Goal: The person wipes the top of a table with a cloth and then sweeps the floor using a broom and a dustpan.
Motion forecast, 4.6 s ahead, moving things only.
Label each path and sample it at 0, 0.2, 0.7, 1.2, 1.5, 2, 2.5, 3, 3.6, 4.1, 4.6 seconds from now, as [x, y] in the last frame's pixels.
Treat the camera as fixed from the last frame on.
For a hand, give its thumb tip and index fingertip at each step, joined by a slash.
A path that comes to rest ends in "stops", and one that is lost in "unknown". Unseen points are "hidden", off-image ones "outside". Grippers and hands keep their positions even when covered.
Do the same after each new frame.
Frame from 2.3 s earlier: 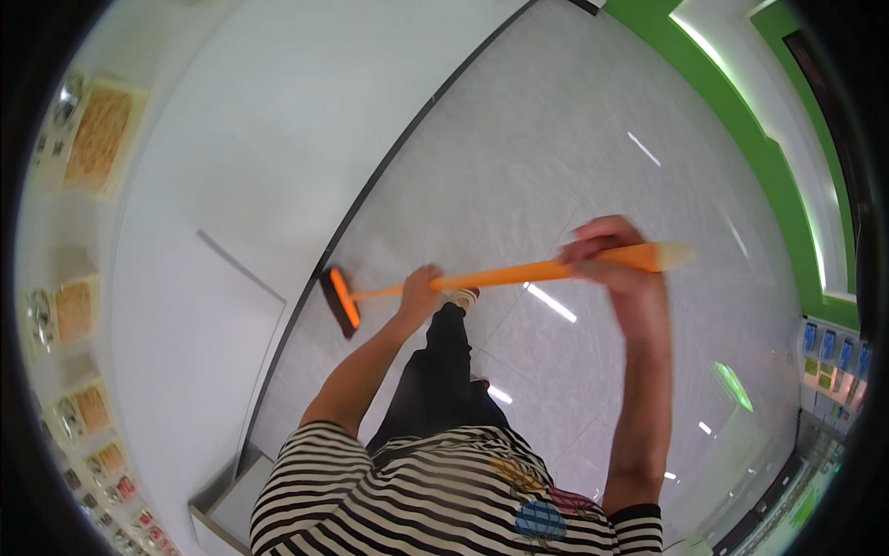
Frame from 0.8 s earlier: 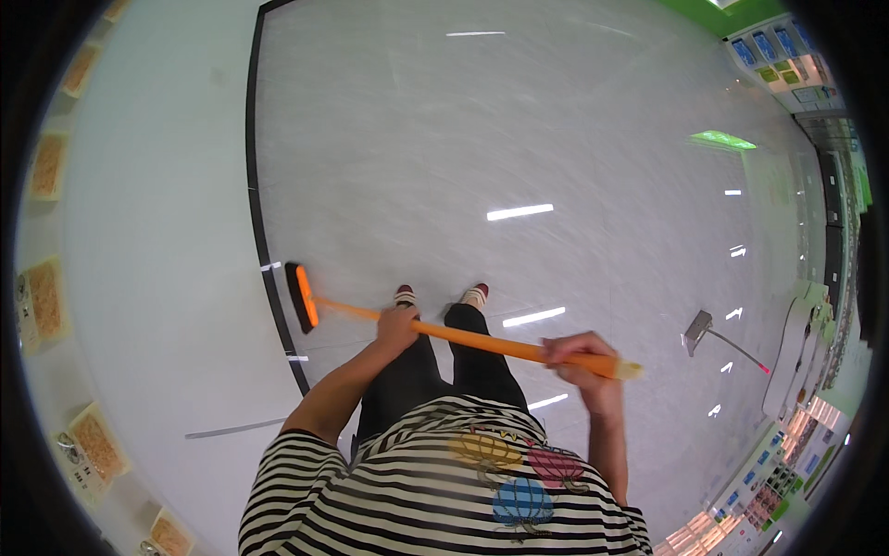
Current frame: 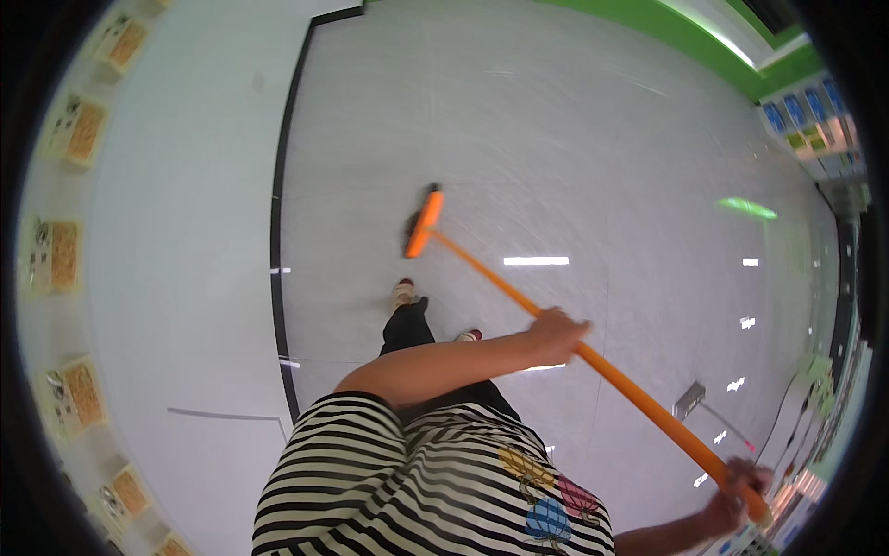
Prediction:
orange broom with black bristles: [535, 310] [415, 299] [464, 191] [427, 149] [335, 173] [346, 118] [549, 49] [329, 74] [306, 2] outside [318, 38]
left hand: [568, 350]/[581, 331] [415, 304]/[416, 293] [523, 235]/[525, 227] [516, 198]/[517, 185] [368, 201]/[367, 199] [365, 147]/[366, 139] [625, 107]/[628, 102] [355, 109]/[353, 105] [337, 23]/[339, 18] outside [337, 82]/[340, 78]
right hand: [739, 499]/[748, 475] [586, 366]/[591, 340] [735, 222]/[749, 227] unknown

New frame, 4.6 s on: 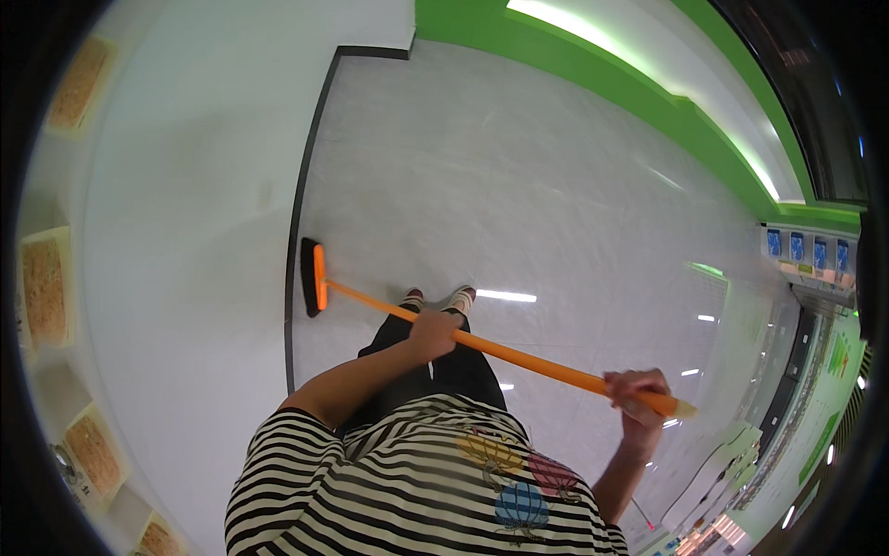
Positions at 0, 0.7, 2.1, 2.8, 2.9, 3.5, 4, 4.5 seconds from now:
orange broom with black bristles: [461, 338] [592, 290] [456, 13] [477, 24] [494, 37] [493, 83] [636, 164] [505, 159]
left hand: [450, 335]/[452, 328] [601, 313]/[608, 301] [447, 57]/[455, 48] [463, 59]/[473, 56] [485, 68]/[493, 64] [474, 118]/[479, 115] [650, 230]/[656, 226] [455, 187]/[468, 180]
right hand: [625, 399]/[632, 387] [771, 431]/[771, 418] outside [608, 19]/[611, 16] [639, 47]/[640, 48] [635, 120]/[642, 116] [856, 323]/[847, 308] [635, 217]/[641, 211]

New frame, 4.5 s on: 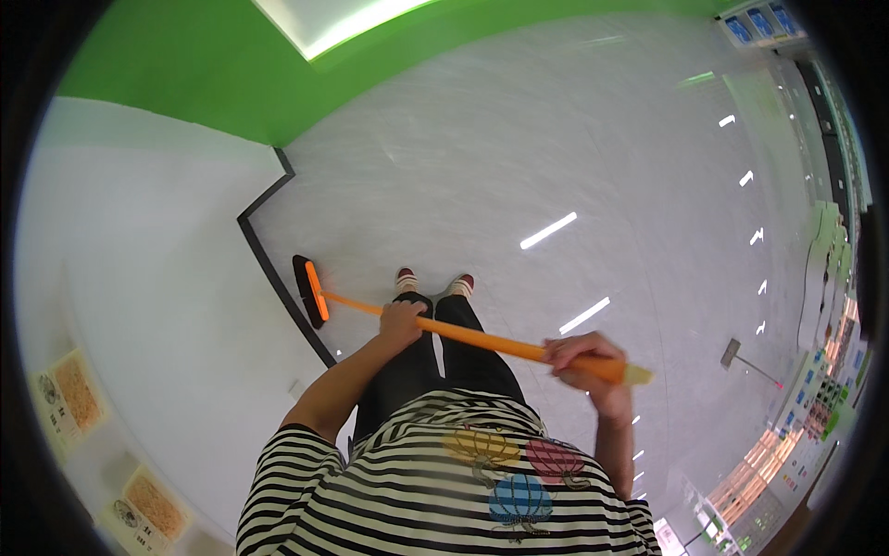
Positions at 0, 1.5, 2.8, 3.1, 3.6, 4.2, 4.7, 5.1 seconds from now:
orange broom with black bristles: [428, 324] [377, 43] [593, 88] [537, 117] [537, 125] [673, 171] [449, 96] [607, 15]
left hand: [418, 324]/[422, 309] [391, 89]/[395, 79] [624, 135]/[627, 127] [561, 162]/[565, 149] [515, 164]/[514, 156] [653, 198]/[661, 188] [417, 140]/[418, 135] [596, 58]/[599, 55]
right hand: [563, 373]/[570, 358] outside [839, 233]/[840, 236] [795, 229]/[801, 217] [711, 167]/[719, 165] [816, 363]/[824, 356] [582, 59]/[580, 47] [742, 13]/[745, 14]

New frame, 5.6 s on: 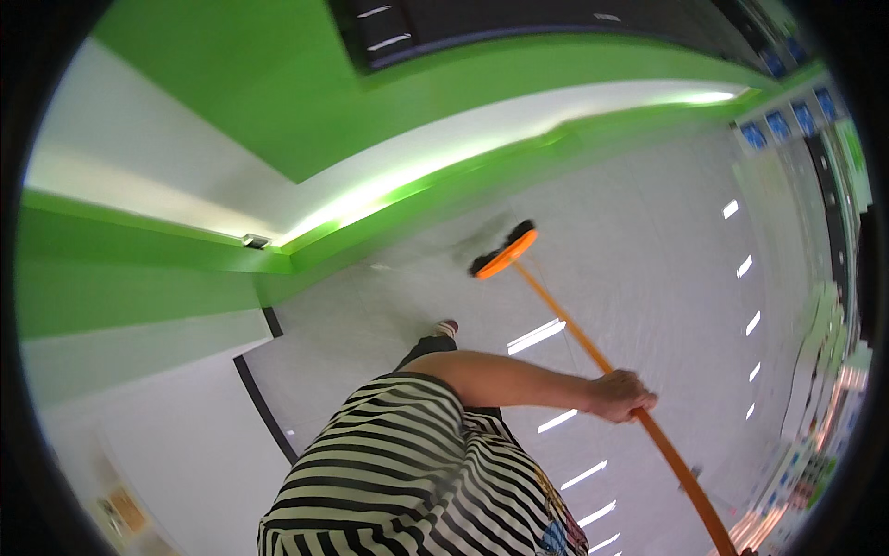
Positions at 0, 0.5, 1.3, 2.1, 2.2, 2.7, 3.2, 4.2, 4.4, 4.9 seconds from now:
orange broom with black bristles: [608, 371] [505, 373] [633, 389] [561, 377] [605, 387] [644, 393] [669, 268] [694, 293] [738, 330] [706, 388]
left hand: [632, 413]/[639, 403] [534, 388]/[535, 377] [635, 402]/[636, 398] [531, 364]/[533, 363] [579, 376]/[584, 375] [622, 390]/[624, 386] [615, 277]/[616, 277] [643, 303]/[649, 305] [690, 345]/[700, 349] [698, 424]/[702, 429]

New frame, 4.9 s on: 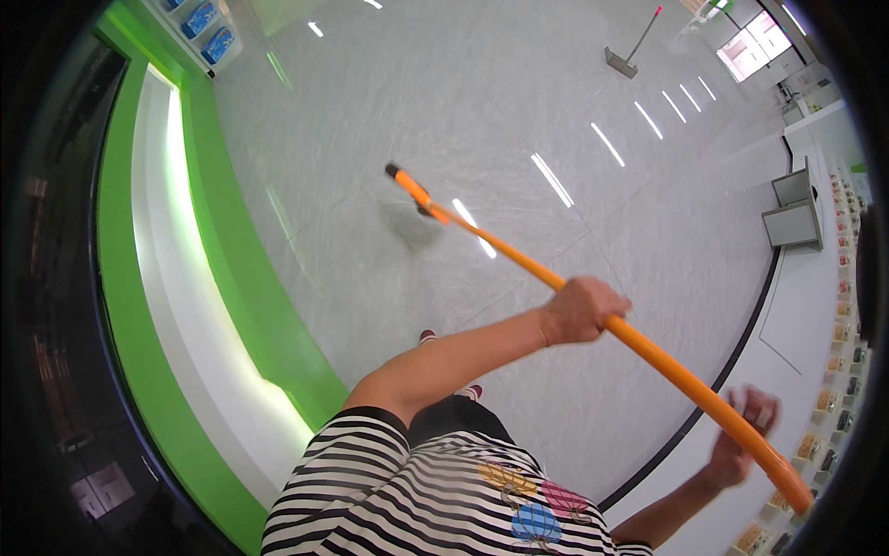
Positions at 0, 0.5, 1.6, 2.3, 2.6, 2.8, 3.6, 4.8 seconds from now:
orange broom with black bristles: [563, 288] [636, 422] [528, 264] [564, 329] [616, 172] [631, 160] [617, 253] [642, 130]
left hand: [613, 314]/[623, 310] [642, 434]/[635, 430] [424, 523]/[438, 446] [583, 281]/[589, 275] [722, 139]/[705, 129] [767, 143]/[758, 137] [650, 171]/[652, 172] [652, 60]/[651, 58]
right hand: [737, 448]/[758, 401] [592, 421]/[582, 414] [458, 233]/[453, 232] [552, 345]/[547, 342] [544, 165]/[540, 167] [559, 159]/[556, 159] [588, 279]/[586, 281] [624, 176]/[623, 178]

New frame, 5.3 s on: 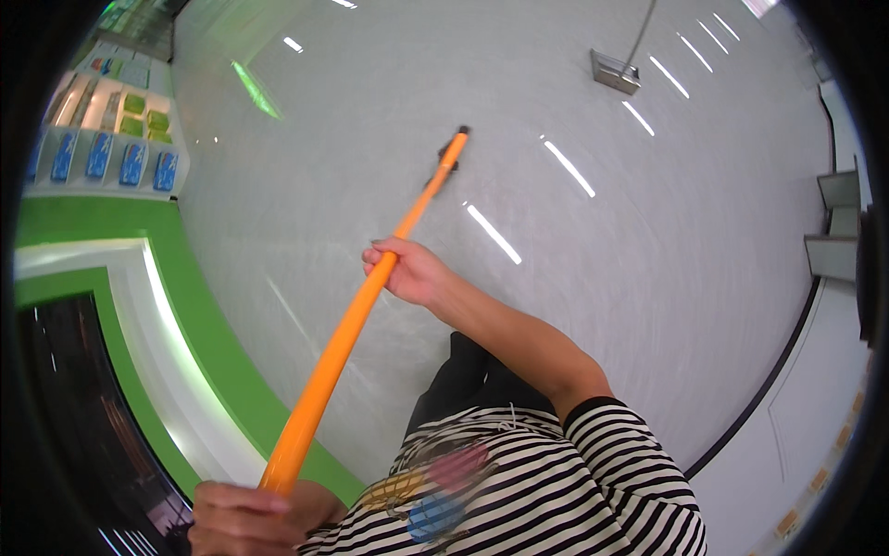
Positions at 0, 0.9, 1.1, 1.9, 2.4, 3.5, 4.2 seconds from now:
orange broom with black bristles: [388, 260] [447, 112] [349, 42] [341, 108] [410, 210] [294, 25] [302, 178]
left hand: outside/[285, 555] [325, 56]/[324, 45] [244, 9]/[232, 18] [459, 316]/[431, 310] [501, 279]/[478, 285] [416, 174]/[401, 181] [395, 271]/[384, 280]
right hand: [385, 245]/[388, 249] [476, 151]/[474, 154] [362, 92]/[364, 94] [325, 136]/[330, 130] [417, 219]/[416, 243] [301, 3]/[295, 26] [302, 169]/[309, 189]

